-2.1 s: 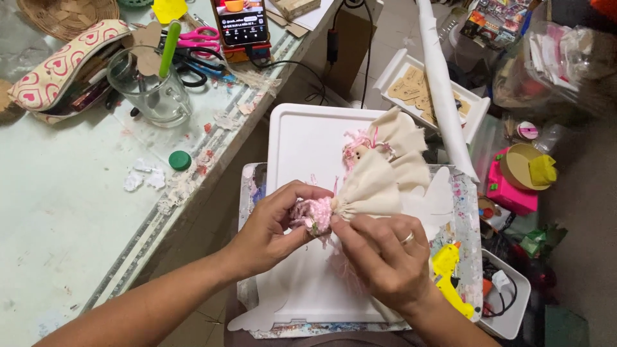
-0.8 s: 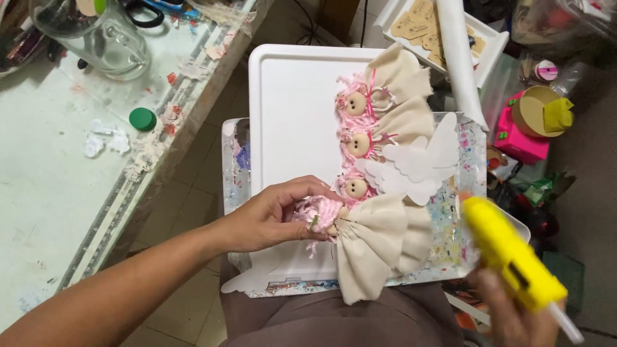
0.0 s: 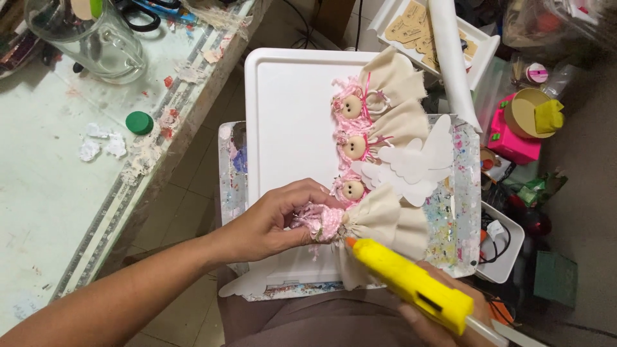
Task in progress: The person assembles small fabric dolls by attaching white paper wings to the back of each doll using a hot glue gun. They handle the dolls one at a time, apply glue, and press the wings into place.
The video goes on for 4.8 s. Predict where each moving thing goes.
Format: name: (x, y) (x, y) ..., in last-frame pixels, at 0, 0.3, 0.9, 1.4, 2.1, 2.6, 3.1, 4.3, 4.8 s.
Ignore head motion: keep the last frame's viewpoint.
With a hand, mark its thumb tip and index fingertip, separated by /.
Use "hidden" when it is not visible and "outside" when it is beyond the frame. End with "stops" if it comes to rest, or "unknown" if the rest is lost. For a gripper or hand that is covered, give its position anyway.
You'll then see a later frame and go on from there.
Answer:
fabric doll with pink yarn hair and cream dress: (355, 224) (353, 226) (357, 292) (363, 298) (360, 300) (319, 262) (348, 272) (333, 260) (336, 261)
yellow hot glue gun: (413, 284) (397, 282) (412, 241) (415, 226) (401, 226) (404, 226) (407, 227) (407, 280) (410, 273)
left hand: (321, 231)/(342, 206) (320, 231)/(343, 206) (344, 274)/(371, 256) (345, 280)/(375, 252) (341, 300)/(363, 263) (317, 291)/(343, 265) (329, 276)/(341, 242) (323, 232)/(340, 213) (324, 237)/(340, 219)
right hand: (401, 306)/(402, 277) (394, 307)/(393, 279) (365, 258)/(385, 226) (374, 251)/(380, 234) (365, 258)/(373, 233) unknown

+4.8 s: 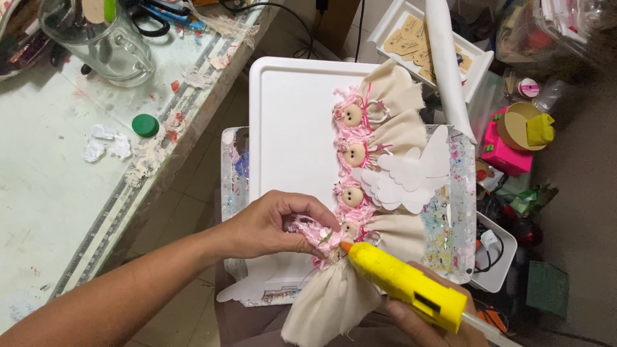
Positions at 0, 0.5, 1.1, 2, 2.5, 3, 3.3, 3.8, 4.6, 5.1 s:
fabric doll with pink yarn hair and cream dress: (333, 273) (332, 269) (331, 266) (331, 273) (328, 273) (331, 270) (331, 268) (332, 249) (288, 173) (280, 168)
yellow hot glue gun: (405, 284) (413, 289) (406, 294) (409, 285) (399, 286) (414, 282) (411, 288) (499, 276) (446, 241) (446, 241)
left hand: (321, 249)/(337, 231) (320, 241)/(336, 223) (317, 236)/(333, 220) (318, 243)/(335, 228) (316, 243)/(334, 229) (313, 239)/(332, 226) (315, 237)/(331, 221) (313, 225)/(324, 207) (263, 159)/(267, 148) (253, 153)/(267, 140)
right hand: (393, 310)/(410, 266) (401, 312)/(414, 269) (395, 319)/(413, 277) (396, 312)/(408, 266) (380, 311)/(378, 273) (402, 309)/(435, 271) (399, 312)/(418, 272) (468, 300)/(448, 286) (357, 253)/(367, 241) (237, 317)/(259, 278)

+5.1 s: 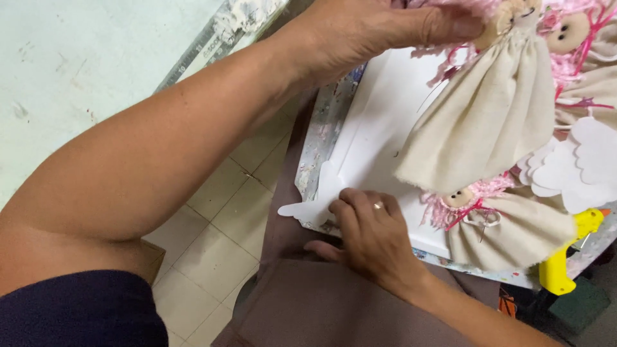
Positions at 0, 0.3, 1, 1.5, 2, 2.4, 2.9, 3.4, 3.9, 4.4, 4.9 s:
fabric doll with pink yarn hair and cream dress: (496, 77) (519, 71) (512, 112) (594, 108) outside (608, 132) (564, 131) (595, 163) (561, 158) (557, 160) (563, 162)
white paper wings: (318, 200) (311, 199) (398, 168) (546, 116) (568, 127) (556, 130) (575, 107) (613, 83) outside outside outside
left hand: (475, 28)/(489, 11) (498, 28)/outside (484, 82)/(508, 32) (508, 113)/(525, 75) (515, 133)/(536, 109) (531, 138)/(549, 114) (509, 137)/(540, 106) (610, 185)/outside (560, 160)/(550, 100) (532, 154)/(542, 95) (551, 150)/(572, 99)
right hand: (303, 239)/(339, 207) (304, 208)/(314, 194) (587, 325)/outside (544, 218)/(583, 214) (562, 247)/(585, 234) (535, 206)/outside (543, 161)/outside (538, 155)/outside (573, 165)/outside outside outside

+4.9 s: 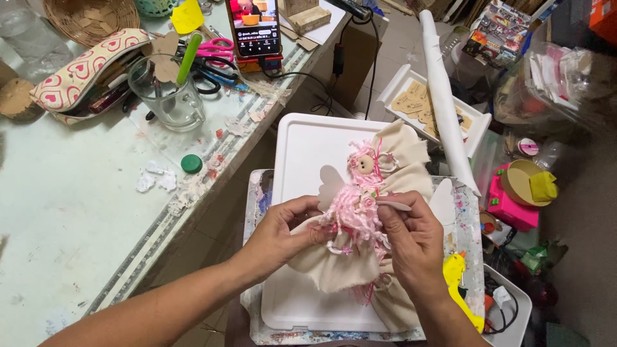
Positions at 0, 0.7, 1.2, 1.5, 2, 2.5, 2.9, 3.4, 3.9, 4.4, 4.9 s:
fabric doll with pink yarn hair and cream dress: (347, 236) (347, 240) (344, 256) (346, 254) (346, 250) (331, 250) (345, 250) (347, 251) (366, 250) (371, 248) (363, 267)
white paper wings: (362, 196) (361, 203) (367, 216) (363, 219) (362, 214) (342, 216) (359, 218) (361, 236) (378, 235) (389, 215) (367, 226)
left hand: (333, 233)/(338, 208) (334, 234)/(342, 217) (339, 244)/(342, 225) (338, 243)/(342, 229) (344, 245)/(348, 225) (329, 228)/(335, 220) (325, 235)/(312, 207) (321, 252)/(324, 239) (326, 249)/(334, 238) (338, 251)/(323, 231) (344, 265)/(350, 254)
right hand: (381, 210)/(380, 204) (353, 228)/(369, 196) (360, 240)/(375, 207) (358, 239)/(376, 208) (356, 236)/(374, 199) (336, 249)/(366, 195) (344, 255)/(393, 192) (347, 261)/(400, 217) (373, 253)/(434, 222) (378, 250)/(433, 202) (367, 262)/(399, 204)

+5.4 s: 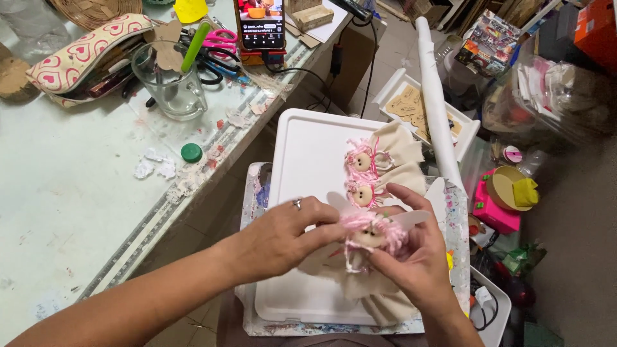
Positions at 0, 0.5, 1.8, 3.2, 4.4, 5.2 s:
yellow hot glue gun: (451, 270) (451, 270) (451, 270) (451, 270) (439, 276) (376, 314)
white paper wings: (374, 214) (373, 209) (357, 217) (357, 208) (350, 228) hidden
left hand: (325, 235)/(346, 230) (342, 238)/(338, 222) (341, 249)/(330, 201) (324, 237)/(325, 230) (338, 246)/(346, 237) (334, 260)/(349, 246)
right hand: (363, 252)/(391, 187) (360, 249)/(387, 192) (354, 251)/(377, 194) (365, 239)/(380, 193) (441, 310)/(457, 279) (384, 327)/(381, 303)

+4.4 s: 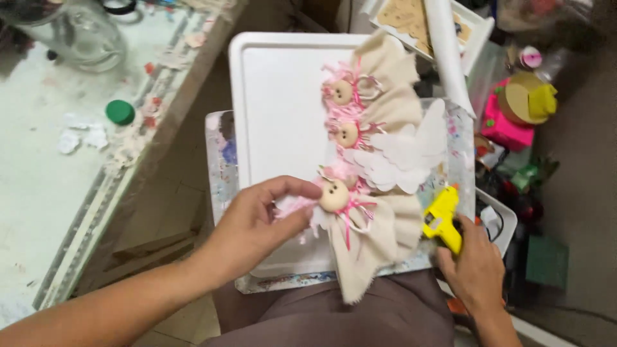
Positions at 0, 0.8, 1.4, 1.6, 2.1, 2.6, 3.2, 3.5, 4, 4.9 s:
fabric doll with pink yarn hair and cream dress: (352, 220) (338, 227) (337, 226) (338, 227) (338, 227) (341, 228) (351, 250) (357, 254) (369, 251) (357, 260)
yellow hot glue gun: (442, 217) (365, 284) (367, 284) (362, 279) (361, 279) (363, 281) (476, 228) (460, 214) (473, 214) (459, 216)
white paper wings: (326, 188) hidden hidden hidden hidden hidden (370, 204) (375, 202) (381, 199) (356, 216)
left hand: (311, 213)/(322, 198) (308, 229)/(327, 209) (308, 227)/(327, 209) (308, 228)/(327, 209) (309, 228)/(329, 209) (310, 228)/(329, 211) (316, 241)/(334, 240) (323, 239)/(337, 224) (329, 244)/(342, 229) (337, 251)/(335, 233)
right hand: (445, 250)/(462, 216) (375, 292)/(371, 266) (375, 292)/(372, 273) (368, 297)/(372, 278) (360, 307)/(370, 280) (367, 301)/(369, 280) (401, 265)/(432, 228) (388, 246)/(403, 204) (399, 230)/(433, 204) (385, 234)/(406, 203)

